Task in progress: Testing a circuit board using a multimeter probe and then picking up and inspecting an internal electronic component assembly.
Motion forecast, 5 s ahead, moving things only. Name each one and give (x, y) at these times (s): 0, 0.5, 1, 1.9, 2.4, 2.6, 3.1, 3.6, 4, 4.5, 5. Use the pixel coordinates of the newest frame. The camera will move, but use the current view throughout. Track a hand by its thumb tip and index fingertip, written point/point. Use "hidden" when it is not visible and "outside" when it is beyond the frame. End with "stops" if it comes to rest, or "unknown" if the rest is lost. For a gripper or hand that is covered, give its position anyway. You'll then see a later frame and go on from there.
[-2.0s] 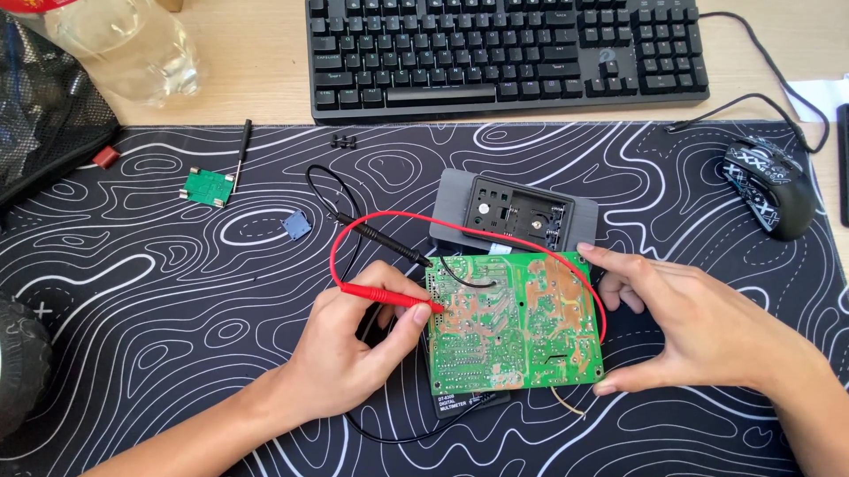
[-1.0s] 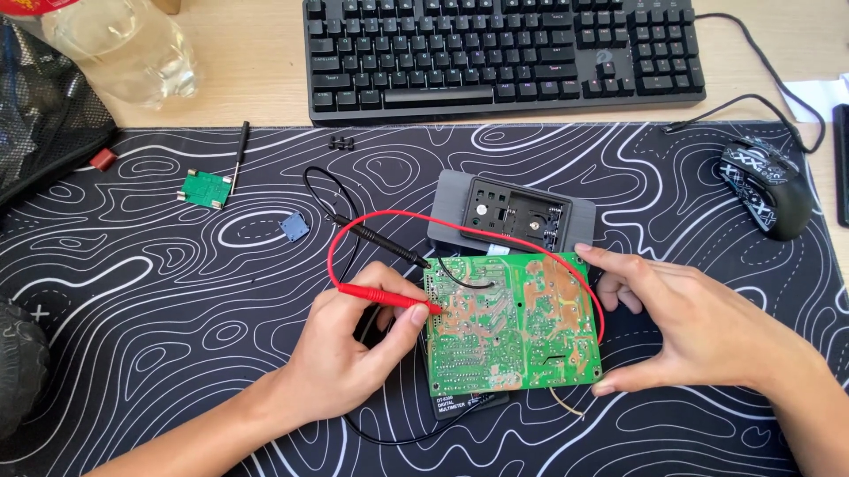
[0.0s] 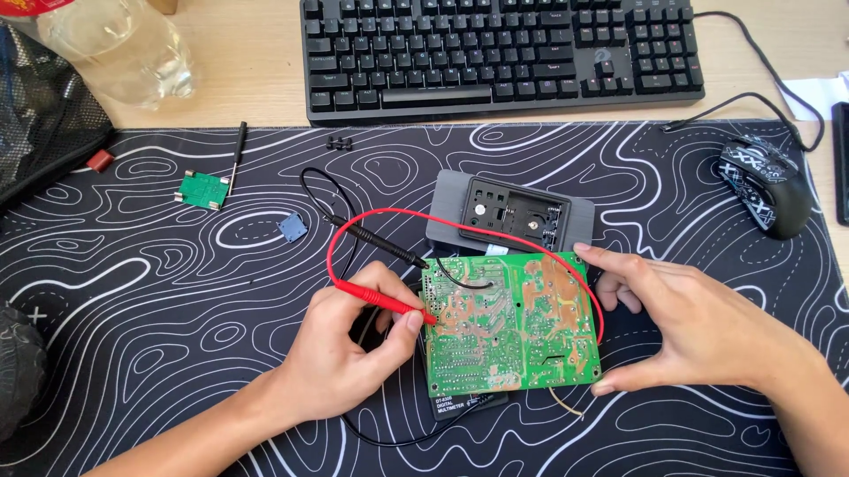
red multimeter probe: (386, 302) (405, 308) (443, 337) (600, 297) (573, 343) (575, 346) (582, 332) (581, 316) (585, 303) (603, 283) (615, 278)
left hand: (417, 314)/(421, 316) (435, 322)/(441, 315) (466, 336)/(468, 325) (407, 301)/(399, 323) (424, 321)/(422, 338) (427, 323)/(420, 343) stops
right hand: (600, 397)/(581, 247) (600, 398)/(580, 248) (605, 396)/(583, 242) (610, 309)/(592, 286) (580, 354)/(559, 330) (581, 356)/(558, 334) (586, 339)/(567, 321) (595, 324)/(564, 308) (599, 309)/(572, 295) (613, 289)/(588, 279) (628, 279)/(606, 277)

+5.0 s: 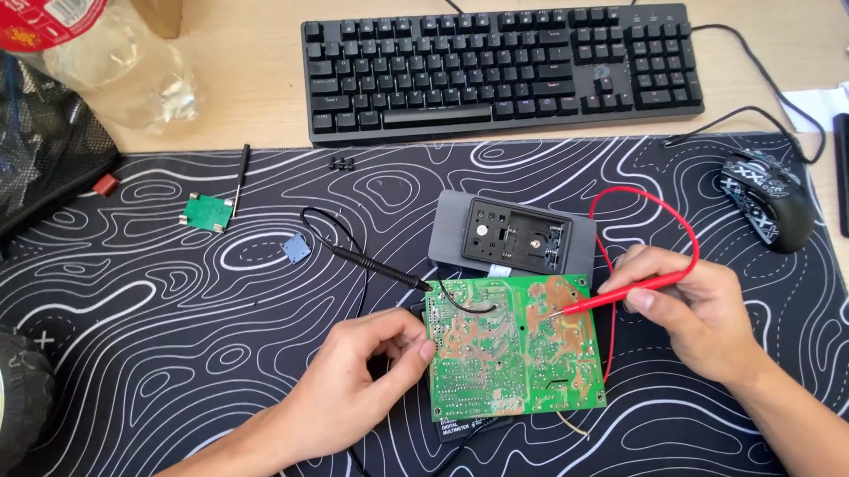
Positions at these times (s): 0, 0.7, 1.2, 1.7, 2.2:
red multimeter probe: (616, 294) (614, 299) (608, 310) (589, 326) (579, 331)
right hand: (628, 295)/(606, 293) (626, 293)/(603, 300) (621, 299)/(603, 310) (601, 321)/(587, 337) (589, 334)/(565, 321)

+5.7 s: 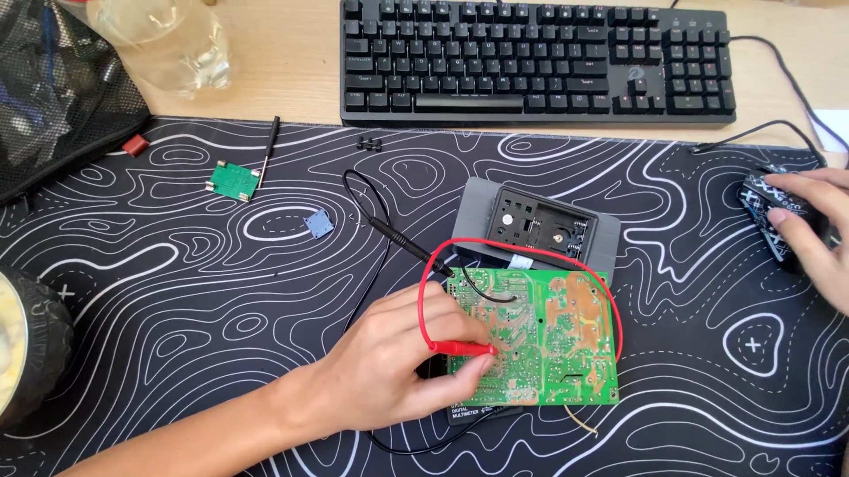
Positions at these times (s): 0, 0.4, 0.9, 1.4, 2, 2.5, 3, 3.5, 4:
right hand: (777, 207)/(772, 175) (776, 207)/(781, 166) (776, 209)/(778, 171) (776, 210)/(780, 175) (775, 204)/(771, 171) (775, 203)/(771, 171) (775, 204)/(774, 170) (776, 208)/(791, 177) (775, 205)/(779, 169)

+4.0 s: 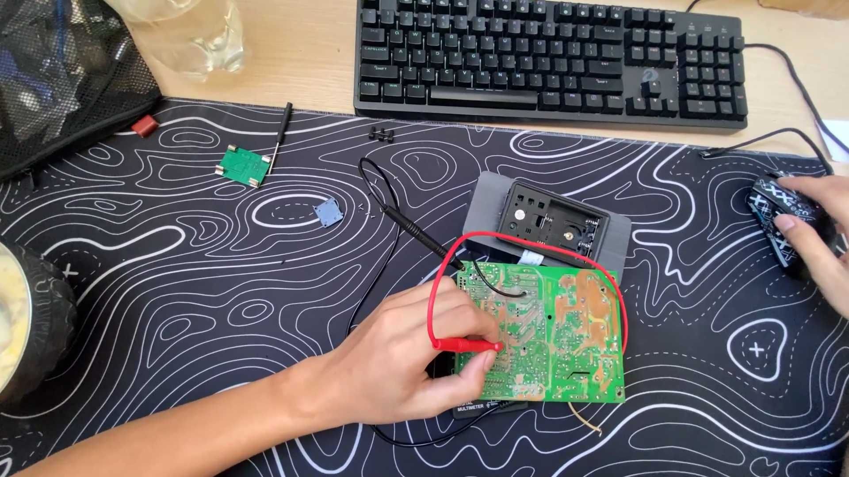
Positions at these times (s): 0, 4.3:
red multimeter probe: (468, 344) (462, 326)
left hand: (494, 351)/(493, 343) (485, 334)/(484, 329)
right hand: (783, 214)/(788, 179) (783, 220)/(807, 173)

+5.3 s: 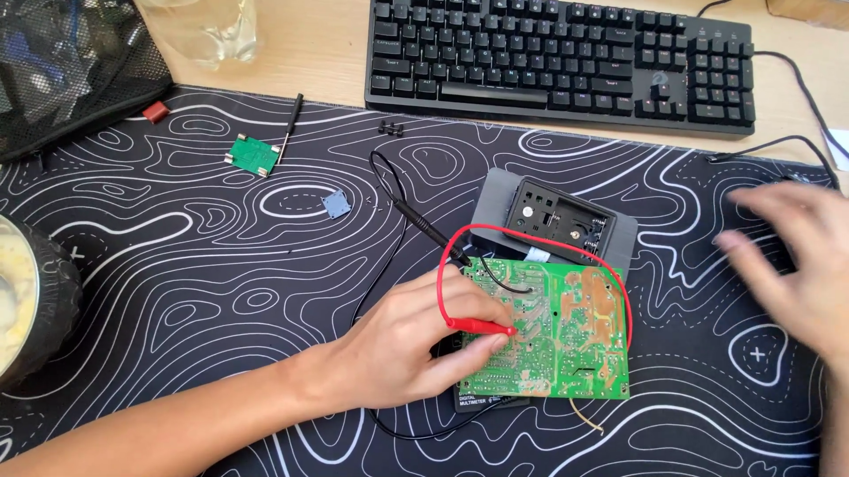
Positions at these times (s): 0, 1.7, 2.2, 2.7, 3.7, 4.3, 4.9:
red multimeter probe: (480, 326) (483, 337) (486, 339) (483, 340) (491, 361) (484, 339) (460, 297)
left hand: (502, 341)/(506, 321) (505, 346)/(506, 334) (508, 351)/(511, 335) (504, 348)/(507, 332) (512, 365)/(513, 358) (509, 348)/(507, 338) (487, 311)/(483, 306)
right hand: (728, 235)/(738, 194) (775, 219)/(773, 187) unknown

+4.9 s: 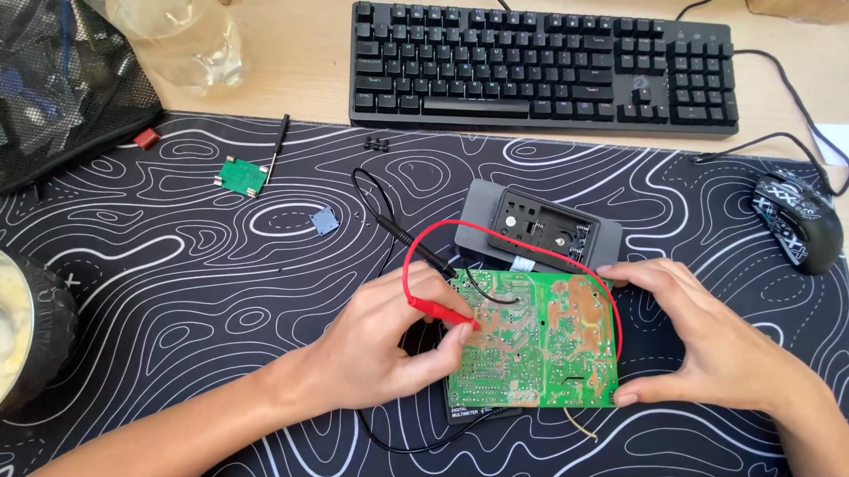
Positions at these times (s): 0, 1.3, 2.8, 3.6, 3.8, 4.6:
red multimeter probe: (443, 313) (465, 327) (487, 364) (477, 369) stops
left hand: (470, 326)/(466, 321) (484, 333)/(496, 308) (502, 370)/(521, 338) (484, 372)/(510, 356) (482, 372)/(510, 357) (497, 375)/(517, 358)
right hand: (617, 405)/(605, 274) (616, 404)/(603, 273) (616, 405)/(603, 275) (618, 405)/(602, 274) (617, 406)/(600, 273) (759, 219)/(771, 178)

